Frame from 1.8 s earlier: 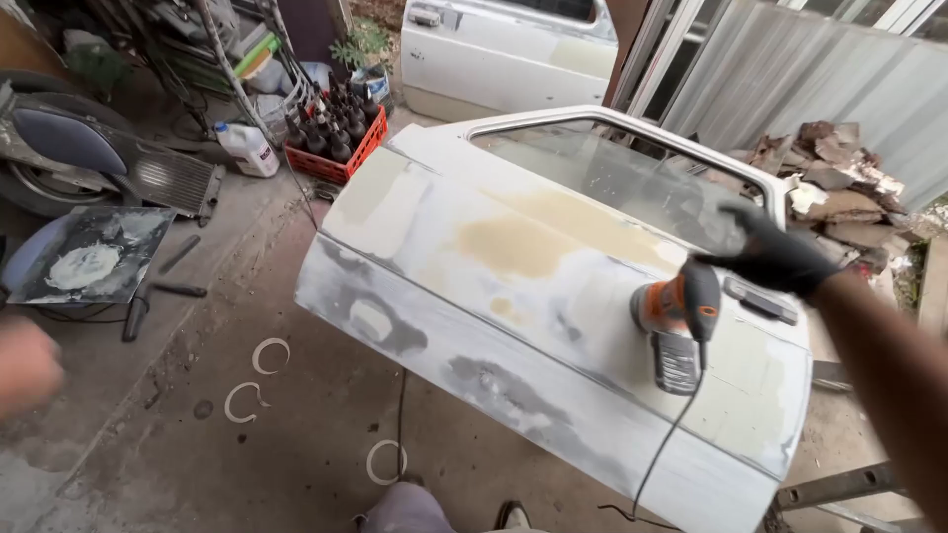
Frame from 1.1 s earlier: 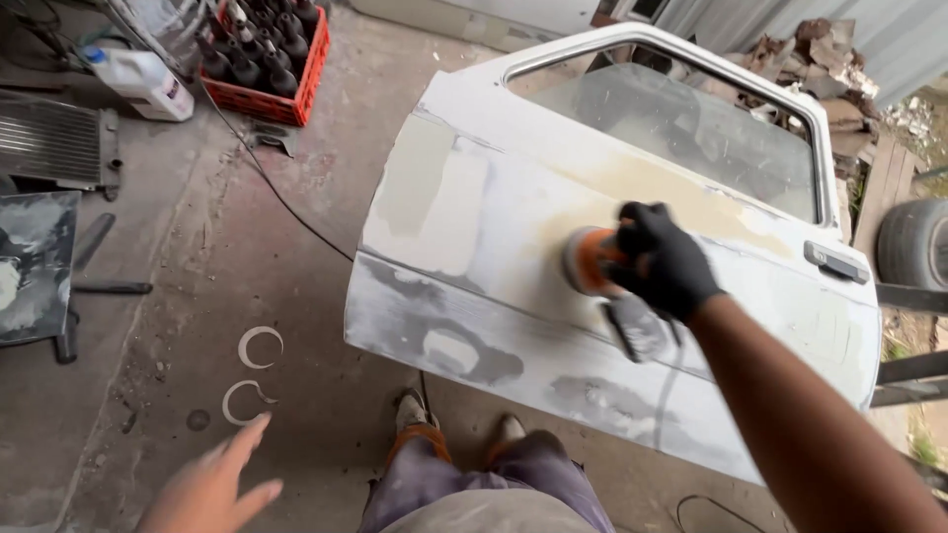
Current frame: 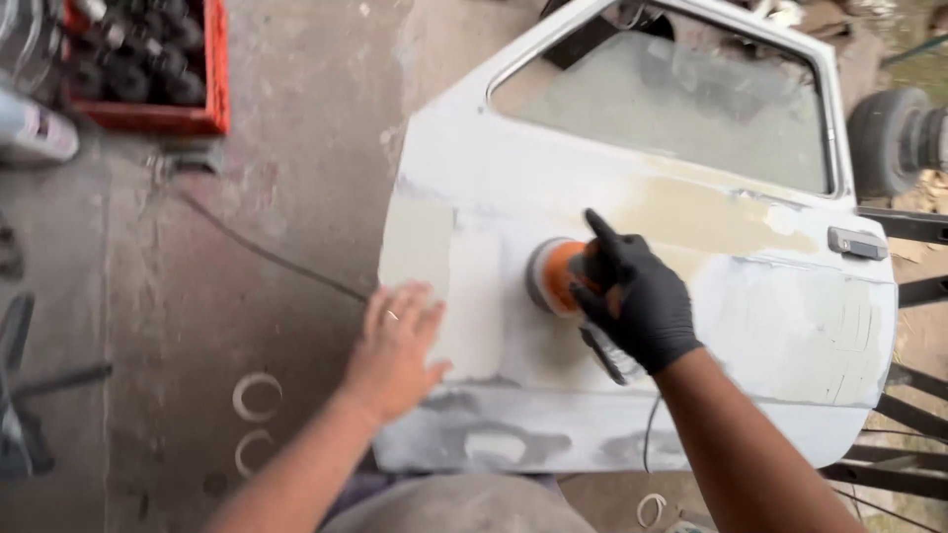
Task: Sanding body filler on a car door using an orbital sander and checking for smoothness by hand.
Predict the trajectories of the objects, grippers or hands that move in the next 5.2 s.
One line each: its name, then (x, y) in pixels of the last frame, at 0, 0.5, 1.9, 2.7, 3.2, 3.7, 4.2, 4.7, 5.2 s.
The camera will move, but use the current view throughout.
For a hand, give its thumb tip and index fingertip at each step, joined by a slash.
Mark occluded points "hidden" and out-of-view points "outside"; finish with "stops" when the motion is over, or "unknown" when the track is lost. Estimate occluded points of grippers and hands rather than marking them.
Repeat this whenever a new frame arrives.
orange and black orbital sander: (581, 284) (597, 263) (600, 261) (606, 250) (546, 282) (592, 290) (612, 250) (549, 280) (623, 263)
left hand: (444, 356)/(436, 300) (457, 332)/(455, 264) (453, 207)/(424, 167) (452, 211)/(425, 169) (454, 211)/(422, 165) (449, 217)/(422, 166) stops
right hand: (578, 279)/(595, 212) (588, 263)/(620, 241) (606, 257)/(626, 224) (598, 249)/(628, 189) (607, 242)/(643, 195) (593, 293)/(602, 233) (604, 250)/(638, 202) (608, 239)/(643, 176) (605, 253)/(635, 225)

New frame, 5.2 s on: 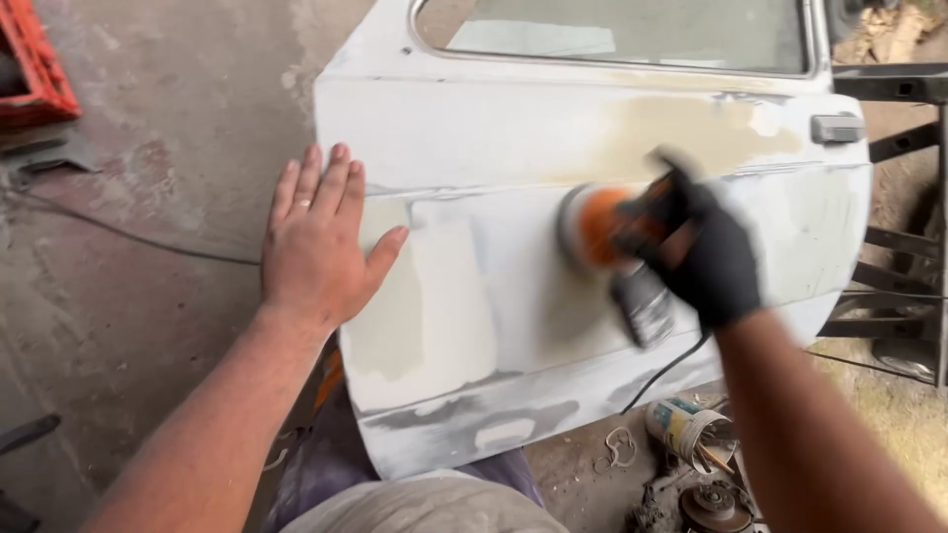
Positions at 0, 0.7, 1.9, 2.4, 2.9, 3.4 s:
orange and black orbital sander: (622, 237) (591, 249) (587, 222) (607, 266) (552, 263) (590, 220)
left hand: (401, 230)/(350, 166) (403, 226)/(352, 155) (392, 212)/(350, 152) (387, 219)/(354, 156) (388, 217)/(354, 156) (375, 218)/(356, 163)
right hand: (603, 234)/(629, 186) (638, 226)/(615, 226) (583, 218)/(607, 126) (594, 274)/(641, 189) (558, 276)/(590, 179) (557, 216)/(606, 171)

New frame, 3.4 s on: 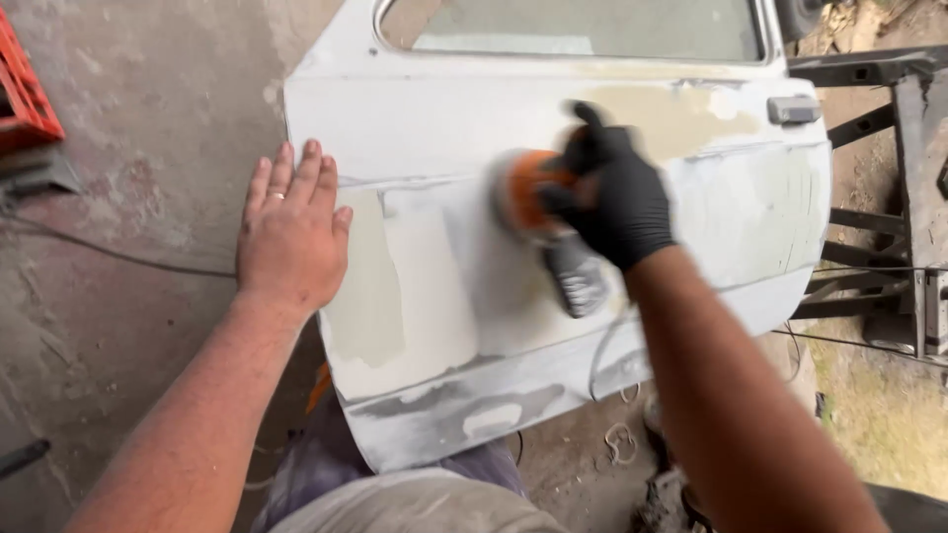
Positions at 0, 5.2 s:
left hand: (355, 214)/(334, 163) (570, 281)/(535, 209)

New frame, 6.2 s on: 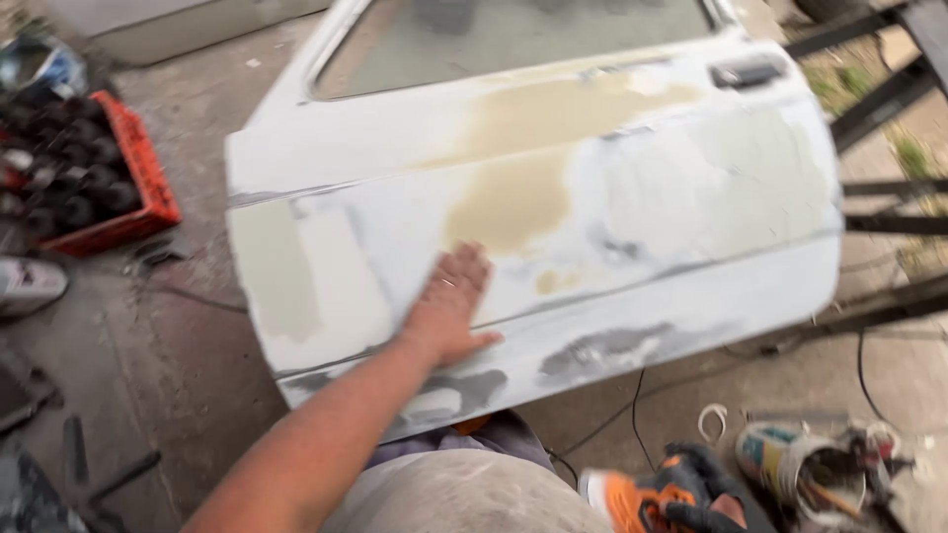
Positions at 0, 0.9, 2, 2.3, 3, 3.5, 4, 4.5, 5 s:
orange and black orbital sander: (652, 503) (415, 217) (388, 190) (391, 210) (388, 214) (422, 183) (393, 223) (411, 205) (405, 196)
left hand: (492, 330)/(466, 256) (268, 299)/(217, 273) (342, 388)/(307, 360) (347, 387)/(302, 354) (343, 387)/(295, 352) (340, 383)/(294, 348) (346, 382)/(295, 353) (343, 386)/(297, 352) (351, 389)/(302, 354)
right hand: outside/(719, 491) (408, 211)/(417, 159) (388, 198)/(378, 122) (396, 214)/(391, 173) (393, 212)/(380, 150) (416, 186)/(417, 105) (388, 211)/(403, 176) (402, 198)/(412, 123) (399, 195)/(407, 112)

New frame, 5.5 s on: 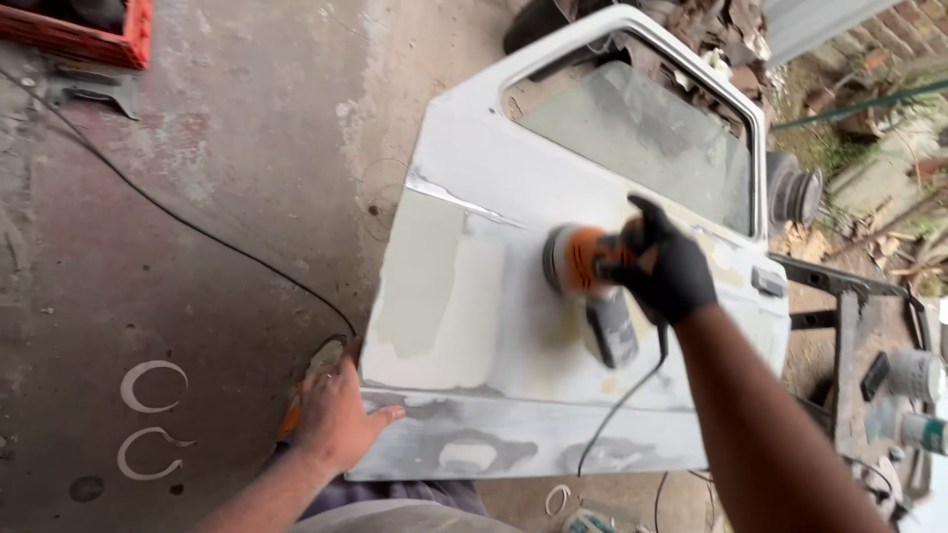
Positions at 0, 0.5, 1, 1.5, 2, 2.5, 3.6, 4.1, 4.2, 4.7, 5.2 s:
orange and black orbital sander: (600, 269) (611, 268) (617, 288) (620, 298) (618, 273) (615, 287) (567, 287) (608, 297) (622, 282) (605, 291) (576, 310)
left hand: (406, 409)/(360, 348) (405, 411)/(354, 357) (402, 413)/(350, 355) (400, 413)/(351, 354) (396, 410)/(351, 345) (399, 413)/(352, 360) (396, 415)/(352, 362) (389, 414)/(354, 353) (387, 412)/(344, 354) (381, 414)/(343, 357) (381, 417)/(346, 366)
right hand: (602, 278)/(635, 207) (614, 284)/(639, 215) (618, 300)/(648, 236) (622, 318)/(651, 244) (621, 289)/(649, 225) (610, 297)/(643, 225) (571, 299)/(592, 238) (607, 294)/(637, 241) (621, 293)/(646, 228) (594, 304)/(624, 227) (572, 313)/(602, 239)

